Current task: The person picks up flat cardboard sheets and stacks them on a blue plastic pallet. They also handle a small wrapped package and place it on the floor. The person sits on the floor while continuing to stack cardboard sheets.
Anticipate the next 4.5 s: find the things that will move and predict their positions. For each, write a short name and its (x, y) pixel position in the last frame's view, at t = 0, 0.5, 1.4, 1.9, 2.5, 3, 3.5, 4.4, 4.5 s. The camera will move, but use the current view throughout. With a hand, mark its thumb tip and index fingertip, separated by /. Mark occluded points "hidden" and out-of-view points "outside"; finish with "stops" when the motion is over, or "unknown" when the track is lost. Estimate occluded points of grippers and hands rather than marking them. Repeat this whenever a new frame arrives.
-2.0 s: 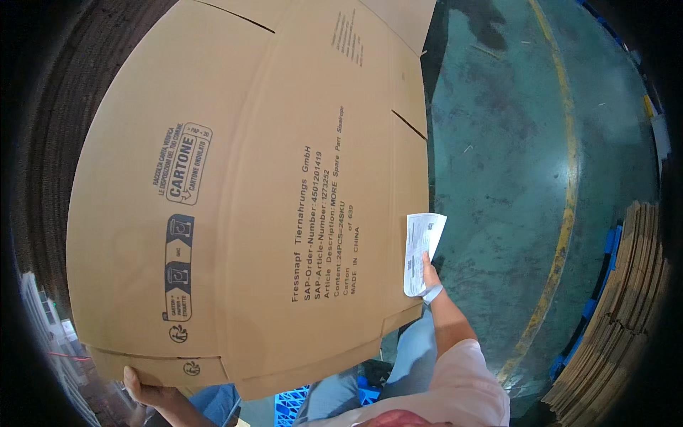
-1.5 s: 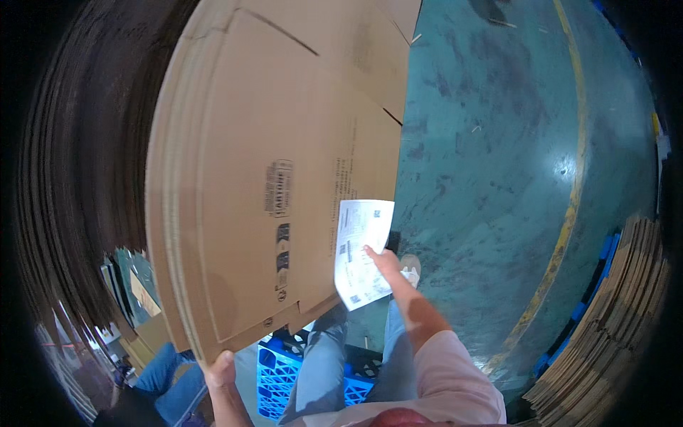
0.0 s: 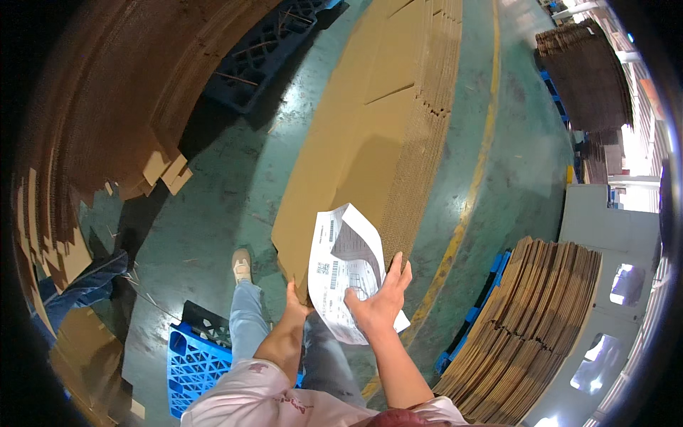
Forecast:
bundle of flat cardboard sheets: (374, 139) (413, 170) (299, 236) stops
white printed paper sheet: (347, 269) (389, 268) (404, 313) (332, 228) outside outside (216, 75) (411, 328) (396, 331)
left hand: (293, 276)/(313, 274) (303, 276)/(317, 273) (314, 314)/(307, 302) (92, 284)/(79, 247) unknown
right hand: (354, 291)/(404, 256) (392, 291)/(435, 263) (395, 330)/(399, 325) (385, 208)/(373, 203) unknown

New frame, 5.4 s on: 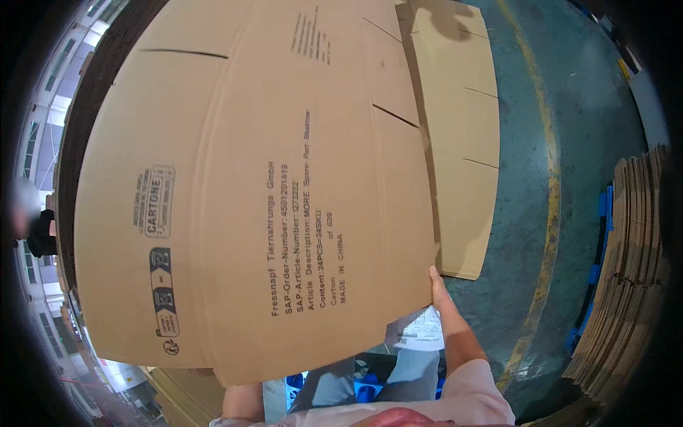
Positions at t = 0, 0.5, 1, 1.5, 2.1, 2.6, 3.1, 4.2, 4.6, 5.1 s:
bundle of flat cardboard sheets: (261, 171) (263, 163) (258, 133) outside (332, 40) (392, 72) (385, 71) (330, 69) stops
white printed paper sheet: (416, 331) (425, 322) (402, 351) outside hidden hidden hidden (433, 395) outside (386, 392)
right hand: (433, 268)/(421, 270) (432, 266)/(436, 275) (389, 291)/(395, 289) (162, 329)/(246, 221) (216, 364)/(500, 35) unknown

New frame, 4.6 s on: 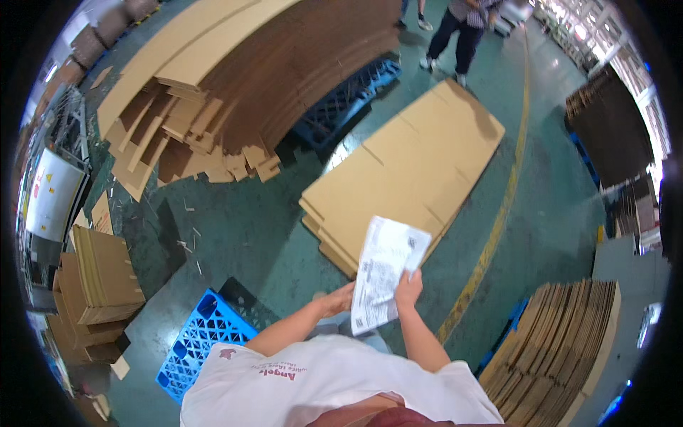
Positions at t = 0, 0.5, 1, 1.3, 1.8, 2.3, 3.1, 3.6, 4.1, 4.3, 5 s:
bundle of flat cardboard sheets: (406, 171) (406, 171) (406, 171) (406, 171) (377, 257) (374, 256) (365, 253) (373, 254) (406, 185) stops
white printed paper sheet: (386, 272) (369, 290) (408, 322) (399, 313) (395, 305) (399, 303) (402, 296) (399, 288) (399, 294) stops
left hand: (359, 293)/(362, 284) (345, 320)/(347, 314) (378, 327)/(372, 327) (377, 295)/(368, 299) (385, 274)/(384, 276) (385, 275)/(383, 276) (393, 275)/(389, 275) (395, 285)/(391, 286) (297, 363)/(290, 360) (289, 385)/(282, 382) (292, 321)/(293, 321)
right hand: (407, 272)/(410, 272) (377, 319)/(377, 313) (409, 346)/(409, 345) (402, 339)/(402, 338) (398, 329)/(398, 328) (400, 327)/(399, 327) (400, 312)/(400, 311) (405, 296)/(408, 292) (395, 380)/(396, 380) (401, 372)/(401, 368) (421, 321)/(419, 317)

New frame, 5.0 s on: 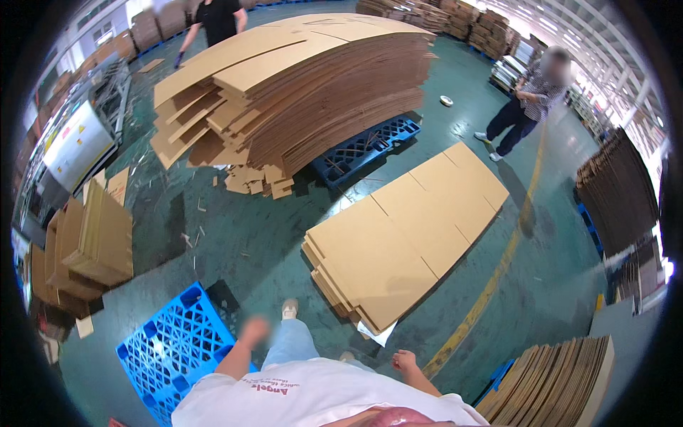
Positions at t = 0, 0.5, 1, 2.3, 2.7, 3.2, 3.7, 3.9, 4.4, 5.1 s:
cardboard bundle with dark logo: (309, 48) (309, 48) (309, 48) (309, 48) (279, 59) (273, 59) (275, 42) (280, 37) (267, 32) (272, 51)
white printed paper sheet: hidden hidden hidden (168, 64) (168, 64) (172, 56) (171, 42) (171, 36) (171, 23) (182, 68)
left hand: (266, 325)/(268, 326) (209, 191)/(208, 188) (155, 124)/(145, 133) (219, 115)/(221, 115) (242, 87)/(239, 94) (243, 83)/(246, 83) (240, 55)/(240, 54) (232, 55)/(236, 50) (183, 110)/(180, 104) (209, 100)/(207, 90)
right hand: (394, 354)/(393, 351) (335, 314)/(339, 309) (346, 320)/(347, 320) (333, 284)/(337, 282) (335, 265)/(339, 263) (290, 118)/(296, 119) (271, 46)/(269, 54) (272, 34)/(271, 39) (269, 32)/(275, 37) (265, 90)/(275, 97)

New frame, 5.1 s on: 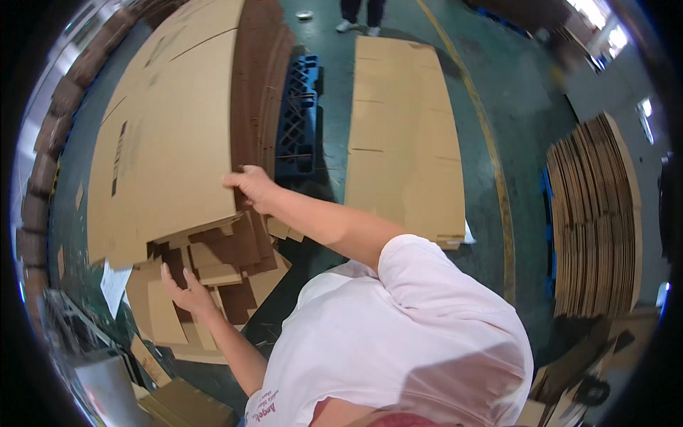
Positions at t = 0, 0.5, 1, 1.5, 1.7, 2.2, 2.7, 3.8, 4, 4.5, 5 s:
cardboard bundle with dark logo: (171, 128) (161, 144) (161, 144) (148, 165) (146, 178) (156, 168) (175, 134) (182, 131) (190, 129) (175, 126) (219, 1)
white printed paper sheet: (114, 286) (100, 276) (100, 276) (122, 282) (123, 285) (117, 289) (110, 278) (119, 280) (147, 279) (116, 279) (136, 277)
left hand: (184, 268)/(166, 262) (215, 218)/(205, 201) (158, 236)/(132, 253) (138, 269)/(129, 274) (140, 270)/(132, 275) (130, 260)/(132, 255) (122, 246)/(129, 241) (137, 235)/(138, 231) (170, 230)/(167, 225) (122, 214)/(123, 207) unknown
right hand: (227, 179)/(236, 171) (395, 218)/(395, 224) (314, 188)/(310, 178) (236, 182)/(244, 162) (238, 182)/(247, 162) (229, 189)/(230, 181) (330, 180)/(325, 184) (406, 228)/(407, 220) (397, 206)/(397, 200) (307, 71)/(298, 78) outside

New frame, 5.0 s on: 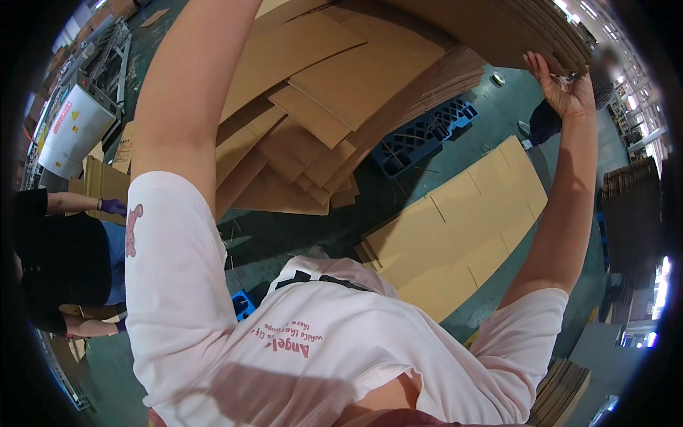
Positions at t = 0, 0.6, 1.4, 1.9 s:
cardboard bundle with dark logo: (502, 27) (375, 63) (390, 82) (390, 82)
white printed paper sheet: (224, 87) (240, 108) (222, 64) (222, 64)
left hand: outside (292, 111)/(297, 110) (318, 367)/(315, 367) (363, 420)/(357, 420)
right hand: (572, 53)/(535, 54) (462, 161)/(450, 156) (427, 169)/(410, 165) (373, 349)/(373, 349)

